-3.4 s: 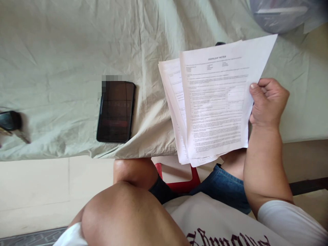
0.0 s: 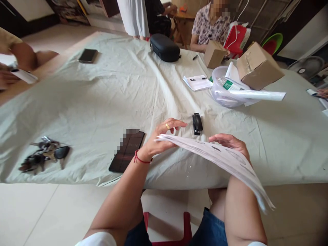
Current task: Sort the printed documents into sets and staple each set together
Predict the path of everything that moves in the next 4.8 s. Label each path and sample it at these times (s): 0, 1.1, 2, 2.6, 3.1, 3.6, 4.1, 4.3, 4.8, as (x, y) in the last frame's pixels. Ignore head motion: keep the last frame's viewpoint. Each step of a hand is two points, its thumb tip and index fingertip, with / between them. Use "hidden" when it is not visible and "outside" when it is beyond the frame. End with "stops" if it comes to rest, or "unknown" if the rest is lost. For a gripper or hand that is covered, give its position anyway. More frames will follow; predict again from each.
stack of printed documents: (218, 159) (205, 142) (206, 173) (204, 176) (201, 176) (201, 179) stops
black stapler: (197, 124) (197, 124) (197, 124) (197, 124) (192, 124) (193, 127) (192, 129) (191, 129) (190, 136)
right hand: (218, 152)/(212, 139) (221, 152)/(214, 152) (228, 142)/(225, 144) (218, 133)/(216, 126) (198, 128)/(187, 128) (200, 131)/(189, 130) (197, 135)/(188, 134) (195, 125)/(187, 123) (182, 125)/(181, 120)

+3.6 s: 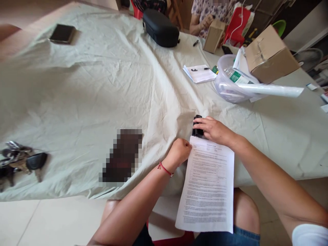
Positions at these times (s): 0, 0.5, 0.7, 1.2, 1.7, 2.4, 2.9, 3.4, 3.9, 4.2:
stack of printed documents: (207, 184) (206, 184) (206, 184) (206, 185) (206, 184) (203, 161) (201, 151) (203, 144) (196, 150) (192, 149)
black stapler: (198, 126) (197, 129) (197, 130) (193, 136) (194, 128) (191, 114) stops
left hand: (189, 147)/(186, 151) (189, 148)/(186, 151) (188, 148)/(186, 151) (189, 148)/(185, 151) (189, 149)/(184, 152) (180, 134)/(178, 141) (175, 127)/(176, 132) unknown
right hand: (204, 130)/(191, 129) (201, 134)/(191, 133) (199, 124)/(190, 122) (184, 123)/(182, 118) (185, 116)/(181, 110) (238, 126)/(224, 126) (212, 136)/(215, 135) (214, 134)/(216, 131) (212, 131)/(217, 126) (210, 131)/(213, 128)

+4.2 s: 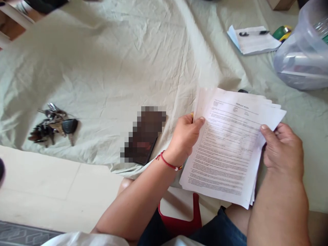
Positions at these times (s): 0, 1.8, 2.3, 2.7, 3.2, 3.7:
stack of printed documents: (228, 146) (235, 142) (235, 142) (235, 142) (239, 152) (236, 150)
left hand: (207, 117)/(207, 122) (208, 113)/(207, 116) stops

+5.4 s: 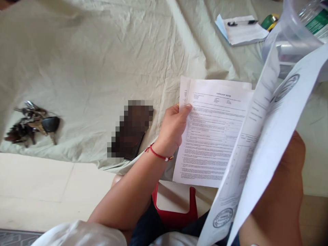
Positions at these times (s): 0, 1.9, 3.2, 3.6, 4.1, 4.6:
stack of printed documents: (225, 137) (225, 139) (230, 139) (233, 136) (235, 133) (226, 134)
left hand: (195, 104)/(195, 108) (203, 108)/(197, 107) (191, 108)/(179, 93) (188, 114)/(192, 111) (195, 108)/(198, 110) (199, 110)/(193, 115)

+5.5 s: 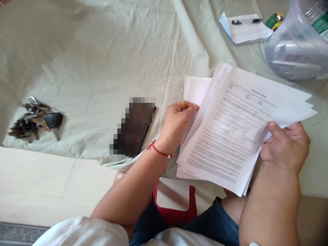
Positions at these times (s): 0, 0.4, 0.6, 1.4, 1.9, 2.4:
stack of printed documents: (237, 130) (240, 130) (238, 130) (225, 132) (233, 135) (228, 137)
left hand: (197, 110)/(198, 110) (195, 116)/(196, 108) (194, 116)/(196, 107) (194, 114)/(189, 95) (207, 112)/(199, 103) (198, 104)/(198, 110)
right hand: (266, 122)/(276, 115) (268, 122)/(280, 114) (268, 123)/(281, 110) unknown

